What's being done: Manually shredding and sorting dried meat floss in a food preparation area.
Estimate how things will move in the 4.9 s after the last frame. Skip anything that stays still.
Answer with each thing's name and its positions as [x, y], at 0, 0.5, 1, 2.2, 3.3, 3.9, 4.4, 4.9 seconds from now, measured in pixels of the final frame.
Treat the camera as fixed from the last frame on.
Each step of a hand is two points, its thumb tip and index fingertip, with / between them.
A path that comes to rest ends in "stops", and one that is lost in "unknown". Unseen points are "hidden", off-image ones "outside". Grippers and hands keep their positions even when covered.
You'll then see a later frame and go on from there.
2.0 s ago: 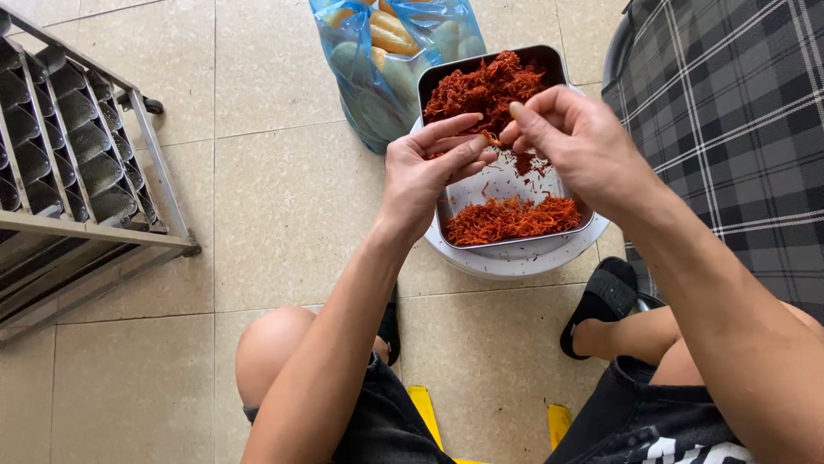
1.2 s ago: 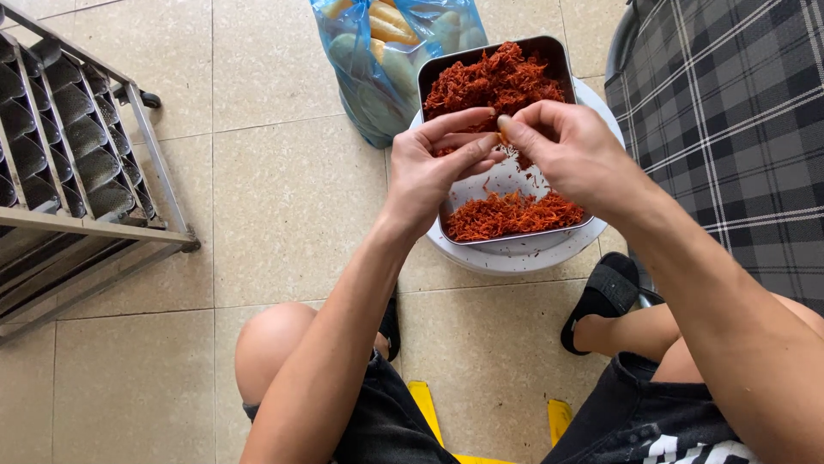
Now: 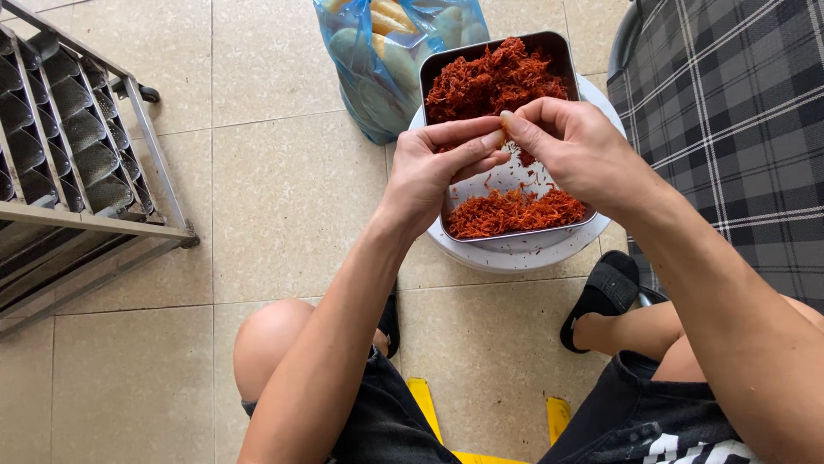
small clump of red meat floss: [503, 133] [494, 131] [505, 126] [496, 132] [501, 106] [500, 133] [451, 173] [463, 169]
left hand: [487, 137]/[496, 118] [474, 134]/[484, 116] [478, 131]/[493, 120] [490, 128]/[505, 125] [486, 109]/[501, 104] [491, 135]/[503, 141] [451, 123]/[488, 129] [472, 135]/[474, 109]
right hand: [508, 122]/[502, 139] [515, 128]/[507, 119] [516, 110]/[513, 118] [502, 117]/[506, 129] [511, 93]/[506, 105] [512, 127]/[509, 123] [524, 177]/[520, 168] [493, 170]/[488, 165]

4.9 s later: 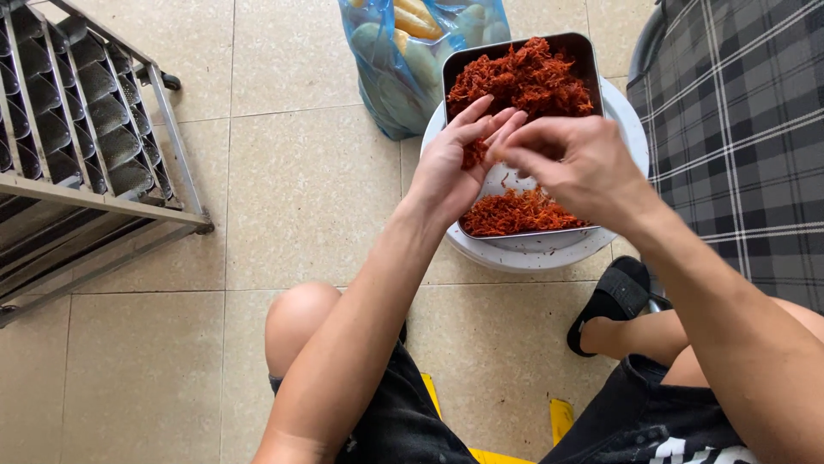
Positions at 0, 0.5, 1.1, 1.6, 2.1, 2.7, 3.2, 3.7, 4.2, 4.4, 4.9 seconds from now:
small clump of red meat floss: [474, 153] [484, 167] [531, 135] [527, 136] [516, 122] [467, 167] [488, 174] [479, 174] [476, 177] [482, 179] [529, 127]
left hand: [485, 121]/[487, 96] [505, 127]/[527, 124] [514, 137]/[528, 137] [522, 137]/[530, 138] [496, 124]/[504, 120] [483, 112]/[514, 123] [479, 103]/[518, 112] [500, 121]/[528, 132] [487, 108]/[513, 100] [479, 100]/[496, 76] [517, 146]/[527, 127]
right hand: [506, 154]/[500, 149] [550, 109]/[544, 124] [546, 116]/[543, 127] [535, 121]/[536, 130] [558, 107]/[549, 122] [544, 128]/[541, 124] [512, 170]/[505, 158] [542, 128]/[545, 125] [547, 140]/[554, 142] [497, 160]/[495, 154] [536, 120]/[536, 128]

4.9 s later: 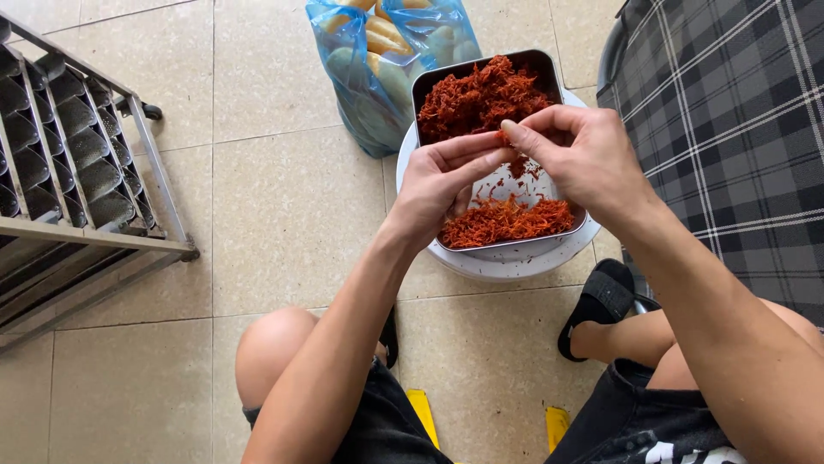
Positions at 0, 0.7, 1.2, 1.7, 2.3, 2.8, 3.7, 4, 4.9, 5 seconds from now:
small clump of red meat floss: [505, 137] [507, 133] [490, 144] [497, 150] [455, 200] [479, 172] [504, 140] stops
left hand: [494, 156]/[504, 137] [482, 148]/[493, 138] [484, 150]/[498, 147] [481, 154]/[493, 152] [458, 121]/[492, 140] [476, 119]/[500, 171] [476, 118]/[505, 142] [498, 151]/[503, 147] stops
right hand: [510, 130]/[512, 137] [519, 123]/[517, 138] [495, 139]/[502, 141] [527, 111]/[532, 124] [499, 171]/[497, 170] [488, 158]/[497, 159] [519, 126]/[516, 135] [519, 128]/[517, 144] stops

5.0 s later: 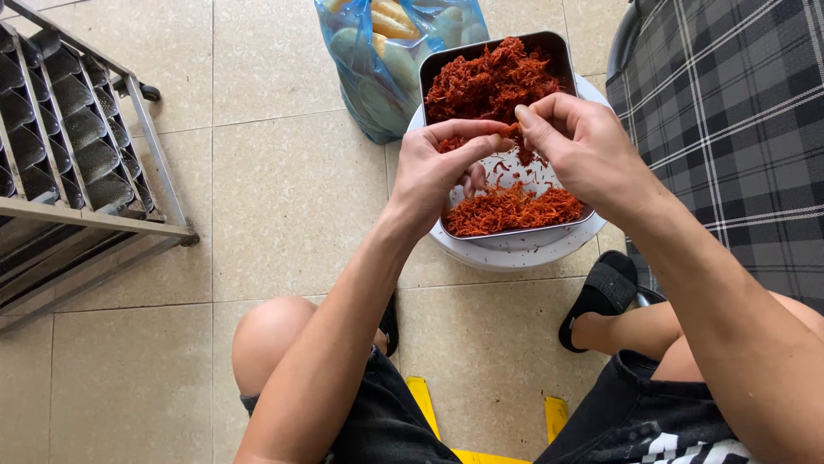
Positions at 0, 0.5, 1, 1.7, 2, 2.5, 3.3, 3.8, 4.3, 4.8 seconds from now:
small clump of red meat floss: [510, 130] [508, 133] [498, 140] [450, 164] [455, 161] [496, 133] [495, 135] [510, 127] [512, 130] [511, 135]
left hand: [493, 140]/[502, 127] [488, 140]/[503, 140] [485, 138]/[503, 140] [463, 123]/[475, 113] [471, 125]/[489, 124] [492, 142]/[504, 137] [492, 139]/[503, 132] [494, 136]/[508, 130] [495, 141]/[508, 136] [499, 142]/[511, 139]
right hand: [521, 117]/[516, 135] [531, 104]/[514, 127] [508, 126]/[508, 128] [518, 188]/[515, 177] [524, 165]/[529, 159] [513, 133]/[514, 128] [498, 139]/[502, 122] [520, 106]/[511, 119] [525, 106]/[517, 112] [507, 114]/[510, 117]

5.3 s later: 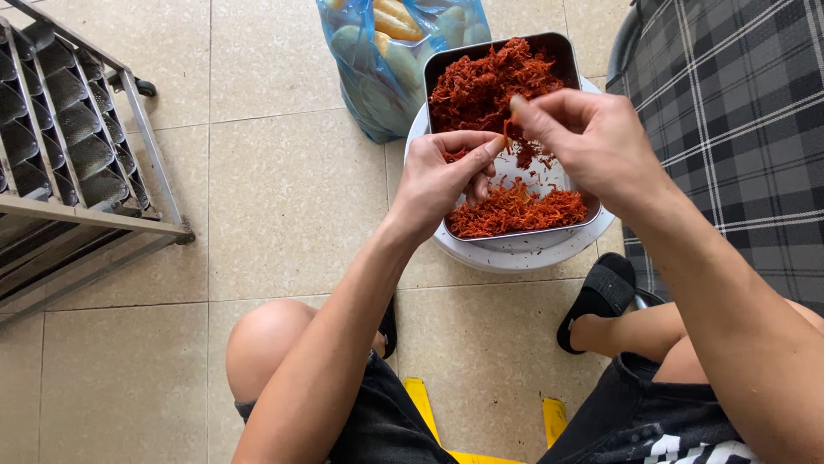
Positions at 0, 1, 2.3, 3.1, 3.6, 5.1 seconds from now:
small clump of red meat floss: [507, 133] [503, 131] [467, 170] [501, 141] [506, 141] [507, 132]
left hand: [496, 142]/[506, 141] [491, 134]/[498, 134] [461, 104]/[515, 133] [495, 147]/[505, 140] [497, 147]/[510, 141] [492, 136]/[503, 130]
right hand: [519, 113]/[517, 121] [517, 116]/[509, 131] [493, 157]/[496, 148] [511, 135]/[510, 135] [510, 128]/[511, 137] [518, 128]/[513, 131]

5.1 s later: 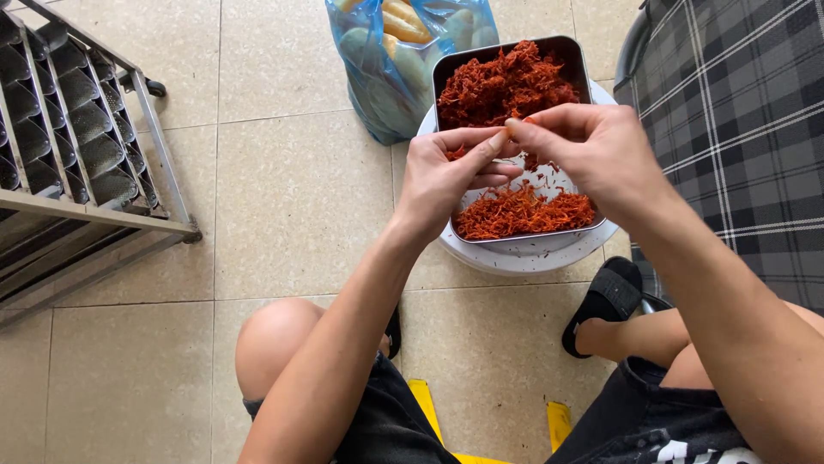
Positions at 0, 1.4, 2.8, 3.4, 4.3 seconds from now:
small clump of red meat floss: [511, 131] [512, 130] [504, 138] [520, 172] [477, 176]
left hand: [496, 135]/[508, 130] [500, 142]/[516, 139] [491, 135]/[506, 136] [505, 179]/[495, 188] [479, 106]/[529, 142]
right hand: [522, 127]/[517, 130] [516, 130]/[515, 139] [528, 128]/[517, 118] [529, 174]/[521, 160] [494, 167]/[495, 161]

